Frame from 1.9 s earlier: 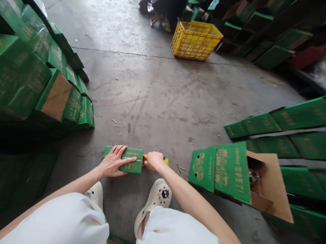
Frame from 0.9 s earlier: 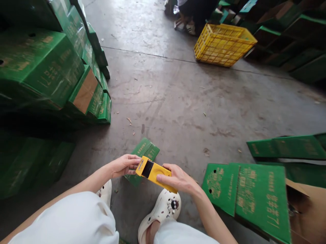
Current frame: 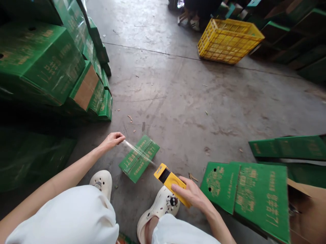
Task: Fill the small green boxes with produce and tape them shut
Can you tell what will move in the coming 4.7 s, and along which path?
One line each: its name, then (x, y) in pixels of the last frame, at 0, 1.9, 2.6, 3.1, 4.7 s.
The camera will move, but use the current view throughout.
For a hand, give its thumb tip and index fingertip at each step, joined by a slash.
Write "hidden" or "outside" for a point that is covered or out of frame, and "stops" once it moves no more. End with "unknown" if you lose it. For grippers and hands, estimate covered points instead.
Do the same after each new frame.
small green box with brown underside: (139, 159) (124, 146) (126, 138) (128, 153) (134, 160)
yellow tape dispenser: (172, 184) (164, 180) (151, 166) (158, 170) (168, 191)
left hand: (126, 138)/(124, 140) (125, 151)/(122, 132) (126, 157)/(124, 134) (124, 155)/(122, 139) (127, 164)/(130, 145)
right hand: (172, 184)/(174, 186) (162, 179)/(167, 185) (148, 162)/(153, 169) (154, 168)/(161, 173) (166, 190)/(171, 194)

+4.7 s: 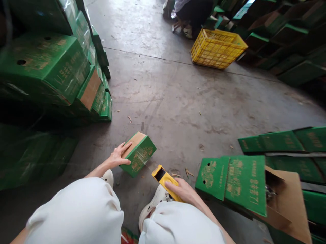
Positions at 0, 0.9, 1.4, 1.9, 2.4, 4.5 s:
small green box with brown underside: (137, 154) (133, 144) (132, 143) (127, 134) (126, 135) (6, 27)
yellow tape dispenser: (167, 183) (151, 164) (147, 163) (129, 142) (144, 159) (169, 163)
left hand: (128, 161)/(130, 143) (130, 161)/(131, 140) (127, 159)/(129, 137) (123, 147)/(112, 126) (122, 149)/(122, 129) (29, 64)/outside
right hand: (165, 182)/(170, 187) (147, 161)/(153, 167) (144, 160)/(150, 165) (124, 140)/(130, 146) (141, 156)/(146, 162) (68, 94)/(68, 83)

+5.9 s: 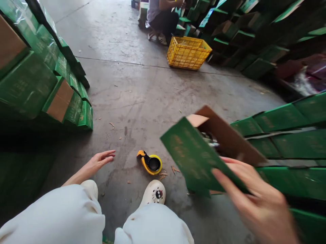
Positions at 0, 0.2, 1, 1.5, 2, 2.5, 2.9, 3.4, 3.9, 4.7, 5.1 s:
yellow tape dispenser: (150, 163) (150, 163) (150, 163) (150, 163) (150, 163) (150, 163) (150, 163) (150, 163) (150, 163) (153, 156) (114, 155)
small green box of produce: (209, 152) (130, 144) (120, 160) (120, 160) (120, 161) (120, 162) (120, 162) (119, 161) (121, 160) (122, 160) (123, 162)
left hand: (113, 157)/(115, 151) (98, 146)/(101, 144) (110, 160)/(110, 152) (109, 159)/(108, 148) (111, 162)/(110, 149) (111, 146)/(111, 147) (113, 156)/(110, 149) (111, 156)/(111, 148) (123, 173)/(126, 154) (122, 171)/(126, 154) (119, 173)/(125, 160)
right hand: (199, 167)/(198, 165) (141, 159)/(141, 161) (117, 170)/(117, 164) (115, 169)/(116, 165) (136, 158)/(142, 154) (135, 160)/(140, 151) (136, 165)/(138, 153) (125, 159)/(129, 146) (125, 158)/(128, 147) (153, 154)/(156, 158) (118, 155)/(126, 158)

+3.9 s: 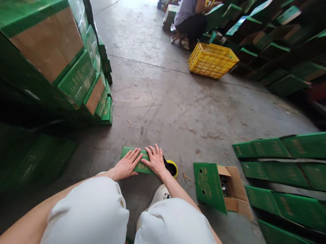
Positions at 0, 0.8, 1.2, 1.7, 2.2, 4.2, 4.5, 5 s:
yellow tape dispenser: (171, 169) (170, 162) (139, 156) (132, 154) (131, 154) (146, 159) (147, 159) (166, 165)
left hand: (137, 173)/(143, 155) (137, 171)/(143, 155) (135, 172)/(141, 161) (126, 149)/(132, 151) (127, 150)/(128, 152) unknown
right hand: (141, 159)/(145, 148) (169, 160)/(171, 164) (141, 156)/(146, 160) (139, 155)/(145, 159) (138, 155)/(145, 159) (145, 160)/(154, 162) (144, 160)/(153, 162) (163, 164)/(172, 167)

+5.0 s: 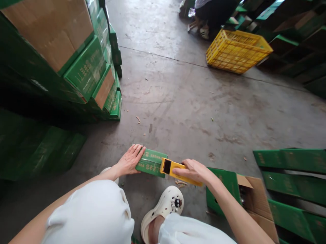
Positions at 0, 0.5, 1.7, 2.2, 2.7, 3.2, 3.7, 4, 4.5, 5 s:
yellow tape dispenser: (179, 171) (178, 170) (178, 173) (189, 172) (188, 159) (183, 180) (178, 179) (196, 184) (191, 174) (183, 171)
small green box of produce: (150, 163) (150, 163) (153, 165) (159, 168) (161, 162) (173, 165) (173, 165) (173, 165) (173, 165) (170, 165)
left hand: (140, 170)/(146, 148) (132, 172)/(143, 152) (155, 178)/(162, 156) (147, 176)/(158, 156) (157, 167)/(151, 147) (162, 160)/(164, 167) (169, 168)/(163, 170) (155, 150)/(150, 151) (148, 149)/(144, 150) (150, 155)/(148, 147)
right hand: (174, 169)/(183, 172) (172, 169)/(180, 170) (171, 170)/(172, 167) (188, 172)/(193, 174) (186, 160)/(191, 163) (184, 181)/(182, 183) (179, 181)/(181, 184) (194, 184)/(197, 187) (188, 172)/(194, 178) (179, 169)/(186, 175)

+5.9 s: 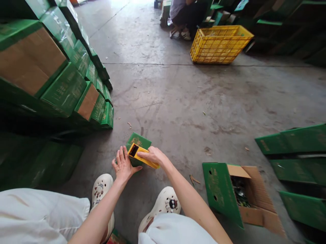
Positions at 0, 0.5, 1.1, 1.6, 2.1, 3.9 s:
yellow tape dispenser: (143, 156) (169, 179) (174, 187) (165, 177) (140, 154) (170, 187)
small green box of produce: (137, 148) (130, 149) (132, 148) (132, 146) (123, 138) (139, 154)
left hand: (140, 164)/(125, 146) (135, 162)/(123, 144) (136, 165)/(128, 144) (134, 164)/(128, 144) (119, 143)/(115, 130) (140, 169)/(130, 150)
right hand: (138, 153)/(146, 157) (166, 175)/(173, 183) (171, 182)/(179, 192) (161, 173)/(169, 181) (137, 150)/(143, 157) (163, 177)/(170, 185)

